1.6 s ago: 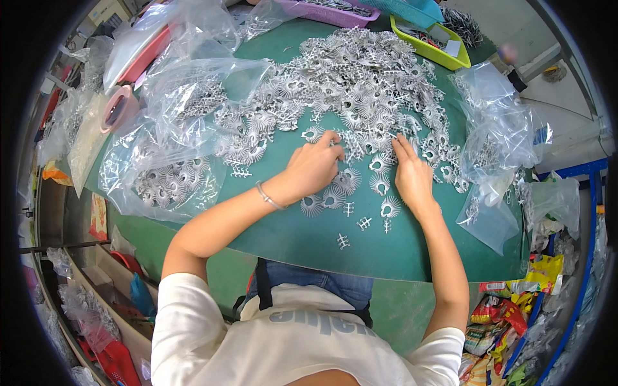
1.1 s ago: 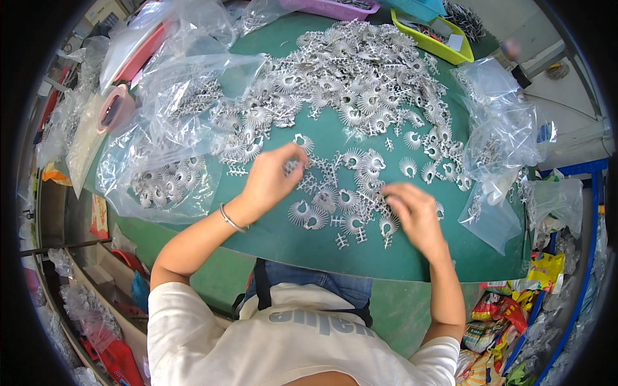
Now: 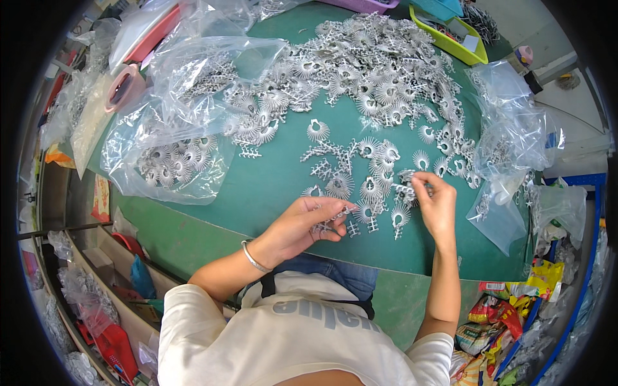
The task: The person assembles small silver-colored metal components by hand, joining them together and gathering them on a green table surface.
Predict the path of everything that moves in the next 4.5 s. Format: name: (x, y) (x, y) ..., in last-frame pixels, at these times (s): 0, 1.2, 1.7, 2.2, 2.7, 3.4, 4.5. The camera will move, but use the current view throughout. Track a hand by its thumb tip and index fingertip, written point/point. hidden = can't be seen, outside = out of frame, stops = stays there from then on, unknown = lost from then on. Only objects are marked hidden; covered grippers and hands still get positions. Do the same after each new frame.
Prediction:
bunch of silver fishbone-shaped pieces: (324, 226) (336, 234) (352, 231) (381, 224) (379, 236) (378, 240) (367, 216)
left hand: (339, 203)/(353, 208) (350, 218)/(354, 217) (367, 236)/(371, 232) (399, 229)/(400, 230) (398, 227)/(401, 235) (392, 215)/(395, 236) (386, 219)/(386, 217)
right hand: (416, 181)/(416, 176) (448, 199)/(447, 197) (443, 197)/(444, 194) (411, 213)/(413, 206) (410, 220)/(414, 202) (410, 219)/(413, 213) (404, 218)/(408, 219)

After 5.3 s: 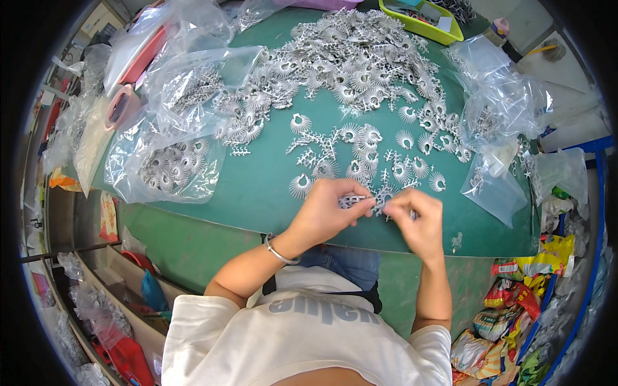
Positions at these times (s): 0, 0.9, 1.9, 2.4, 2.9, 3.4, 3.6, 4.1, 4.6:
bunch of silver fishbone-shaped pieces: (352, 202) (363, 198) (360, 209) (364, 215) (366, 224) (351, 217) (351, 219) (352, 232) (355, 240)
left hand: (373, 203)/(371, 202) (381, 210)/(378, 184) (377, 219)/(378, 186) (373, 218)/(384, 196) (371, 226)/(386, 209) (360, 203)/(374, 199) (361, 200)/(373, 195) (369, 214)/(380, 209) (371, 222)/(380, 216)
right hand: (385, 208)/(389, 205) (386, 204)/(385, 201) (386, 212)/(386, 208) (393, 211)/(388, 210) (391, 218)/(390, 221) (432, 205)/(437, 208) (421, 179)/(429, 189) (419, 181)/(421, 187) (388, 195)/(390, 188)

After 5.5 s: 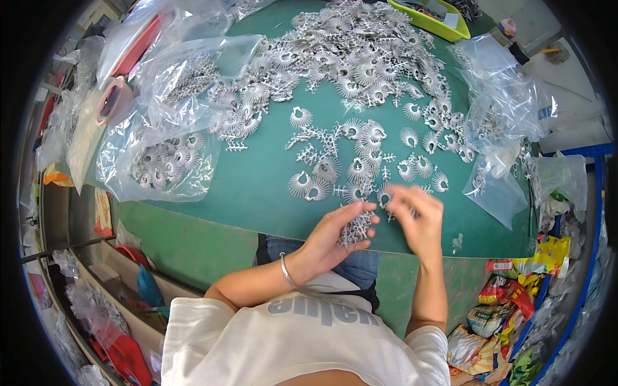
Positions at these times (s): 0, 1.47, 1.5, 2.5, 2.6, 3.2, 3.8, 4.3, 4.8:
bunch of silver fishbone-shaped pieces: (355, 229) (353, 234) (353, 234) (351, 226) (351, 226) (345, 217) (343, 225) (343, 222) (347, 227)
left hand: (355, 202)/(375, 208) (354, 207)/(371, 210) (355, 208)/(371, 212) (360, 213)/(371, 204) (364, 216)/(370, 207) (366, 220)/(365, 215) (359, 225)/(359, 218) (360, 225)/(360, 217) (361, 228)/(366, 215)
right hand: (388, 206)/(385, 187) (397, 192)/(402, 186) (400, 188)/(407, 183) (385, 212)/(389, 204) (381, 213)/(384, 206) (383, 218)/(384, 202) (378, 221)/(385, 212) (375, 225)/(381, 227) (374, 224)/(373, 228)

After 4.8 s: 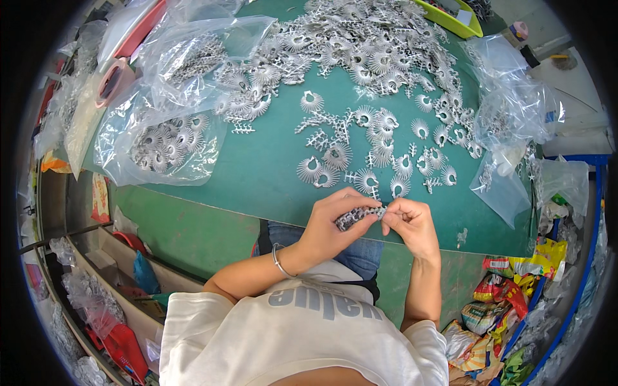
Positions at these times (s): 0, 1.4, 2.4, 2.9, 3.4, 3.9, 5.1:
bunch of silver fishbone-shaped pieces: (355, 216) (363, 199) (334, 217) (328, 218) (334, 211) (334, 203) (329, 191)
left hand: (370, 217)/(376, 204) (361, 186)/(371, 181) (335, 197)/(346, 196) (327, 201)/(338, 195) (328, 189)/(342, 180) (336, 196)/(344, 183) (328, 185)/(338, 167)
right hand: (383, 214)/(381, 218) (375, 206)/(380, 198) (391, 188)/(397, 180) (363, 133)/(371, 133) (378, 164)/(369, 170) (360, 144)/(361, 133) (369, 134)/(371, 127)

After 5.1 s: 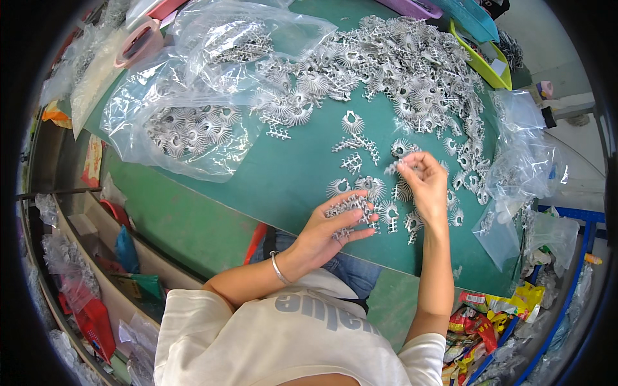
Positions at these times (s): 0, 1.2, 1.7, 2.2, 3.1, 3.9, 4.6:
bunch of silver fishbone-shaped pieces: (350, 213) (345, 206) (353, 205) (352, 210) (350, 204) (247, 44) (247, 44)
left hand: (357, 211)/(365, 193) (361, 211)/(362, 186) (358, 206)/(360, 181) (354, 204)/(361, 183) (359, 216)/(357, 185) (232, 22)/(203, 20) (372, 253)/(389, 234)
right hand: (399, 166)/(402, 161) (399, 164)/(399, 162) (386, 201)/(382, 198) (377, 155)/(388, 159) (367, 217)/(370, 208) (405, 213)/(394, 211) (417, 223)/(384, 205)

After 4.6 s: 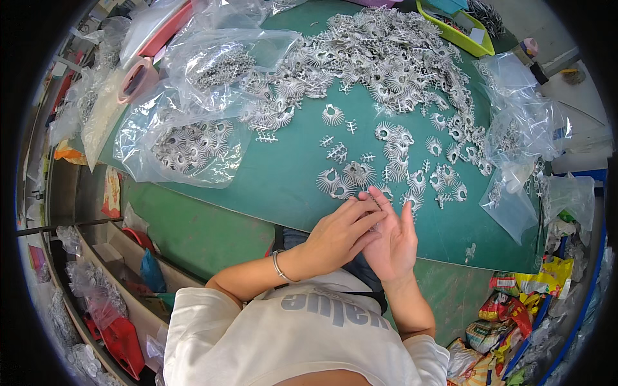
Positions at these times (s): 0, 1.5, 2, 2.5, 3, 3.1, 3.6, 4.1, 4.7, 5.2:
small cluster of silver fishbone-shaped pieces: hidden hidden (442, 200) (420, 210) (399, 230) (399, 235) (392, 244) (389, 240) (391, 227) (387, 240)
left hand: (371, 238)/(382, 216) (321, 167)/(324, 172) (219, 64)/(222, 64) (389, 199)/(397, 206) (397, 223)/(398, 220) (396, 226)/(396, 222) (390, 236)/(388, 235) (387, 231)/(386, 230) (383, 230)/(387, 221) (386, 229)/(389, 228)
right hand: (411, 202)/(373, 188) (363, 185)/(364, 183) (447, 210)/(455, 203) (433, 213)/(429, 212) (406, 232)/(412, 230) (409, 234)/(413, 231) (400, 240)/(402, 234) (400, 240)/(400, 234) (400, 229)/(401, 222) (396, 236)/(400, 233)

